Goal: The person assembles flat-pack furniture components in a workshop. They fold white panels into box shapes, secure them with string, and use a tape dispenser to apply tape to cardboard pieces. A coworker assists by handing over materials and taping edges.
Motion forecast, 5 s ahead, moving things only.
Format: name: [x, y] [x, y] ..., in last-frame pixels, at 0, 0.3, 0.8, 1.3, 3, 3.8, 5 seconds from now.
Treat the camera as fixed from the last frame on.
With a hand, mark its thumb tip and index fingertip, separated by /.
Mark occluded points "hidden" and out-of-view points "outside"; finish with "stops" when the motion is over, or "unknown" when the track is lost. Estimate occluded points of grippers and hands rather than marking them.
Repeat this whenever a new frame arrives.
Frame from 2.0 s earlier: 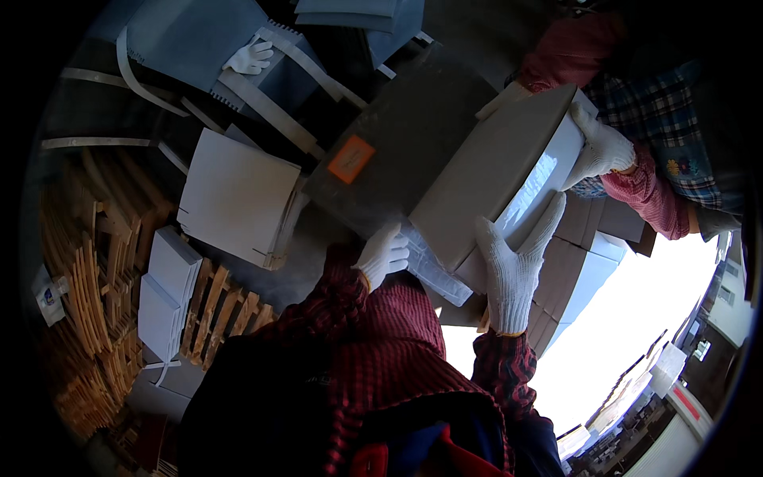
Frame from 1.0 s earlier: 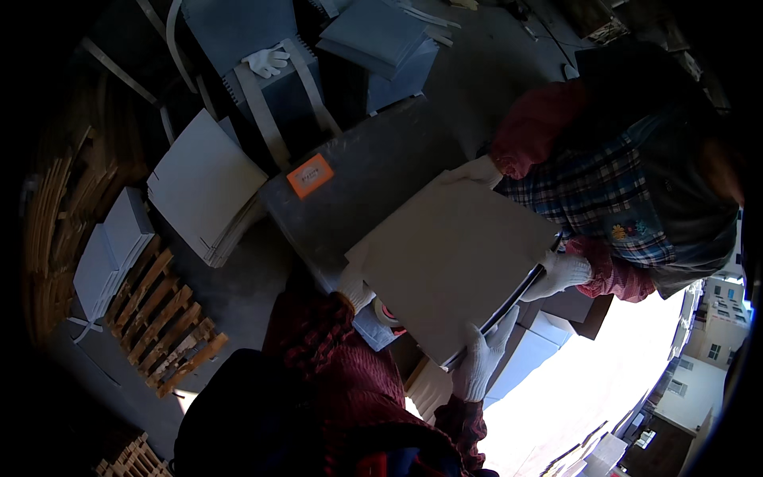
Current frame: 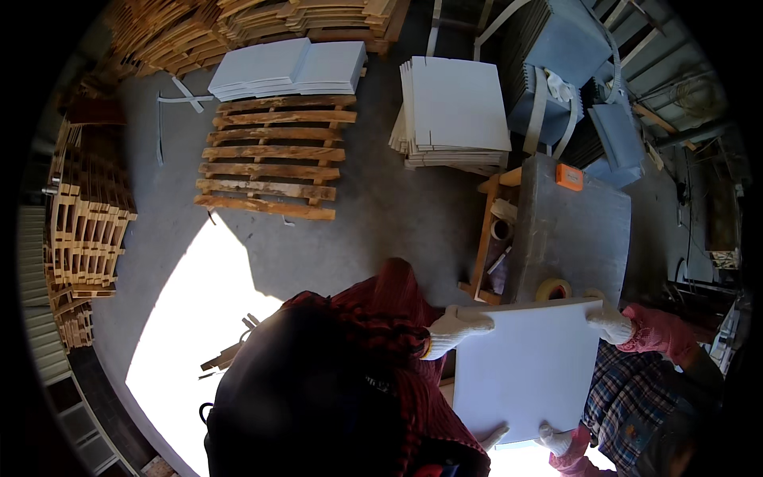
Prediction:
white cardboard box: [525, 370] [485, 377] [384, 383] [282, 304] [323, 79] [328, 82] [332, 57]
left hand: [487, 323]/[483, 315] [440, 322]/[441, 319] [344, 325]/[359, 330] [269, 273]/[276, 267] [308, 54]/[311, 59] [302, 52]/[304, 41] [279, 83]/[283, 75]
right hand: [550, 399]/[543, 390] [528, 420]/[526, 408] [451, 431]/[459, 415] [305, 357]/[327, 351] [317, 103]/[321, 115] [321, 102]/[324, 107] [290, 123]/[299, 127]

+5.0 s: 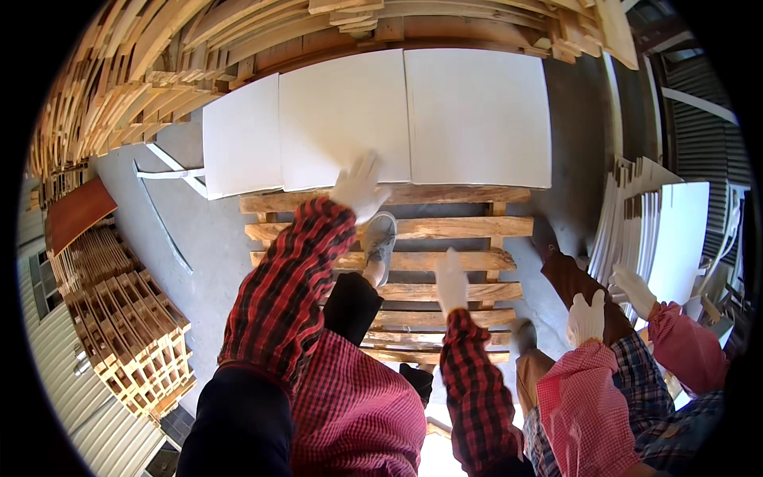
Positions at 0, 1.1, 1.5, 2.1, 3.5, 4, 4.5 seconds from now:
left hand: [383, 187]/[379, 161] [430, 471]/[430, 450] outside/[408, 467] outside [662, 416]/[660, 401] [690, 373]/[686, 358] [692, 279]/[695, 259]
right hand: [437, 263]/[446, 256] [466, 463]/[465, 455] outside/[459, 472] [479, 463]/[479, 456] [641, 419]/[641, 409] [713, 368]/[718, 360] [715, 340]/[715, 328]

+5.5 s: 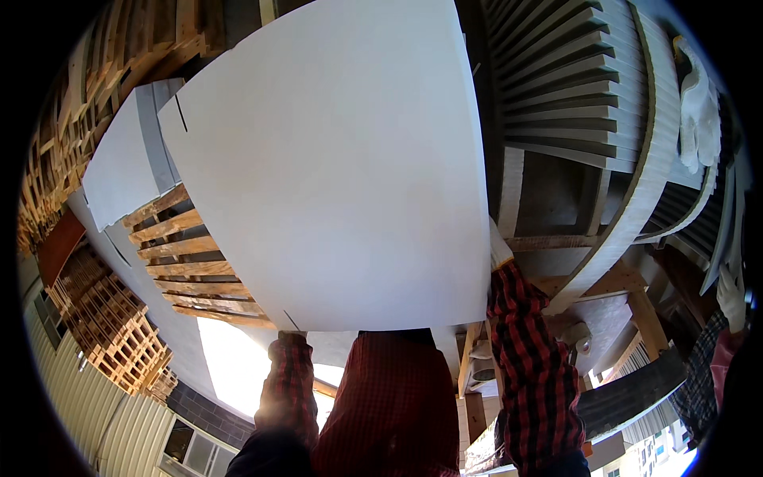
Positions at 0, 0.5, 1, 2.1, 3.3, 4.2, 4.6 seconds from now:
stack of flat white cartons: [340, 173] [302, 95] [276, 84] stops
gray square panel: hidden hidden hidden [677, 183] [692, 382] outside [421, 451]
wide white packing strap: [638, 191] [638, 191] [638, 191] [619, 119] [619, 201] stops
left hand: [278, 286]/[296, 279] [239, 241]/[256, 238] [599, 321]/[629, 292] [612, 199]/[670, 198] [376, 404]/[380, 375] outside/[369, 421] [317, 456]/[325, 392]
right hand: [463, 171]/[445, 183] [447, 125]/[439, 128] [584, 205]/[598, 194] [635, 208]/[663, 172] [629, 407]/[632, 396] outside [483, 468]/[518, 432]

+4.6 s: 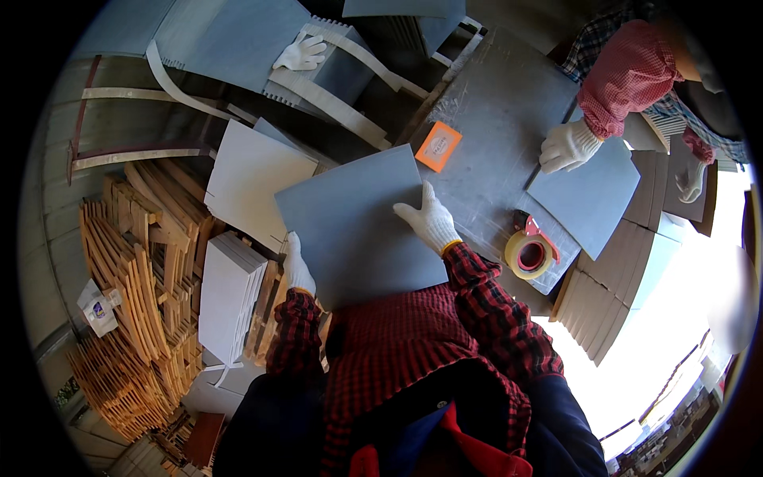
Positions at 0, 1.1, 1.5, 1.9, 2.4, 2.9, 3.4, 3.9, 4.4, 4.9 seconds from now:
small orange box: [438, 145] [493, 81] [503, 77] [515, 89] stops
gray square panel: [361, 229] [423, 182] [440, 165] [431, 171] [421, 207] [455, 158] [426, 178] [439, 165] [429, 169] [400, 181]
loose white work glove: [302, 54] [302, 54] [302, 54] [302, 54] [300, 61] [394, 162] [468, 108] [398, 191] [491, 145] [430, 225]
left hand: [289, 232]/[306, 232] [349, 178]/[359, 183] [378, 160]/[394, 163] [382, 177]/[397, 180] [414, 210]/[408, 187] [391, 191]/[392, 185] [377, 218]/[384, 216] [342, 213]/[376, 205] [382, 207]/[394, 208] [332, 202]/[341, 208]
right hand: [397, 205]/[425, 182] [488, 95]/[495, 66] [499, 90]/[507, 58] [392, 74]/[382, 39] [314, 66]/[305, 57] [400, 187]/[401, 160] [453, 122]/[472, 96] [384, 217]/[389, 184] [478, 153]/[504, 138] [413, 240]/[438, 218]

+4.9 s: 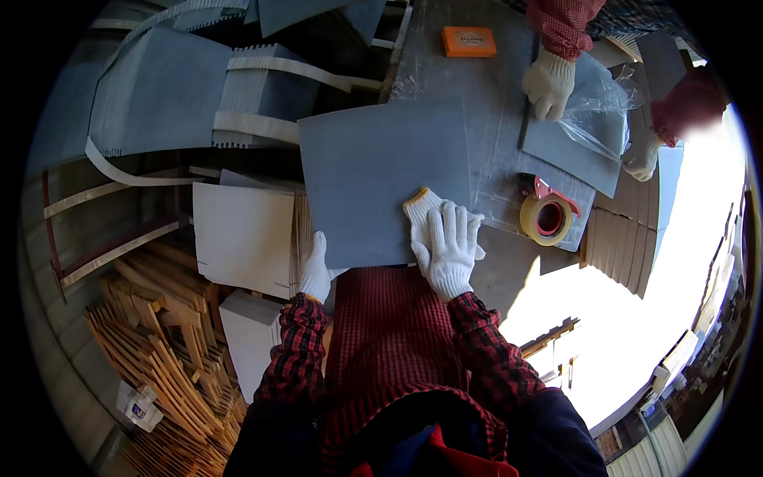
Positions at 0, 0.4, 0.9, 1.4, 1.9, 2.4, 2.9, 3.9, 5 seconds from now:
gray square panel: [384, 182] [385, 185] [389, 182] [387, 185] [380, 206] [299, 238] [342, 293] [577, 223] [605, 122]
loose white work glove: [432, 223] [439, 91] [450, 248] [481, 125] [480, 114] stops
left hand: [319, 231]/[332, 232] [321, 230]/[333, 230] [322, 222]/[335, 225] [314, 220]/[329, 224] [298, 244]/[311, 243] [250, 234]/[295, 215] [321, 134]/[315, 133] [538, 188]/[530, 176] [528, 180]/[532, 157]
right hand: [419, 243]/[438, 210] [427, 107]/[444, 84] [445, 271]/[442, 252] [480, 138]/[481, 120] [448, 187]/[446, 201] [391, 286]/[418, 257] [450, 384]/[553, 292] [619, 316]/[606, 302] [587, 165]/[586, 161]

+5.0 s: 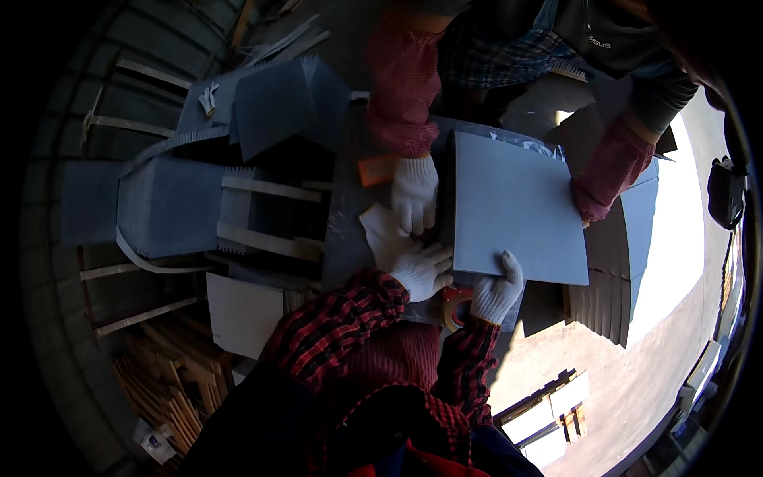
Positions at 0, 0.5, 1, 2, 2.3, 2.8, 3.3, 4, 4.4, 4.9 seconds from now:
gray square panel: [519, 209] [507, 201] [508, 204] [505, 198] [498, 195] stops
gray square panel: hidden hidden hidden hidden hidden [263, 217] [260, 222] [301, 214] [292, 235] [260, 310]
wide white packing strap: [268, 242] [268, 242] [268, 242] [268, 242] [268, 242] [258, 239] [245, 247] [261, 239] [274, 230] [274, 230]
left hand: [447, 279]/[453, 256] [437, 273]/[439, 263] [441, 252]/[424, 228] [441, 248]/[437, 228] [310, 255]/[310, 249] [294, 258]/[290, 259] [264, 272]/[264, 276] [279, 266]/[275, 264] [282, 285]/[278, 280] [264, 330]/[283, 309]
right hand: [498, 258]/[500, 253] [481, 251]/[477, 245] [551, 285]/[579, 260] [550, 267]/[561, 251] [362, 234]/[354, 204] [275, 221]/[260, 210] [269, 216]/[258, 210] [311, 219]/[308, 215] [297, 232]/[298, 230] [217, 289]/[221, 286]

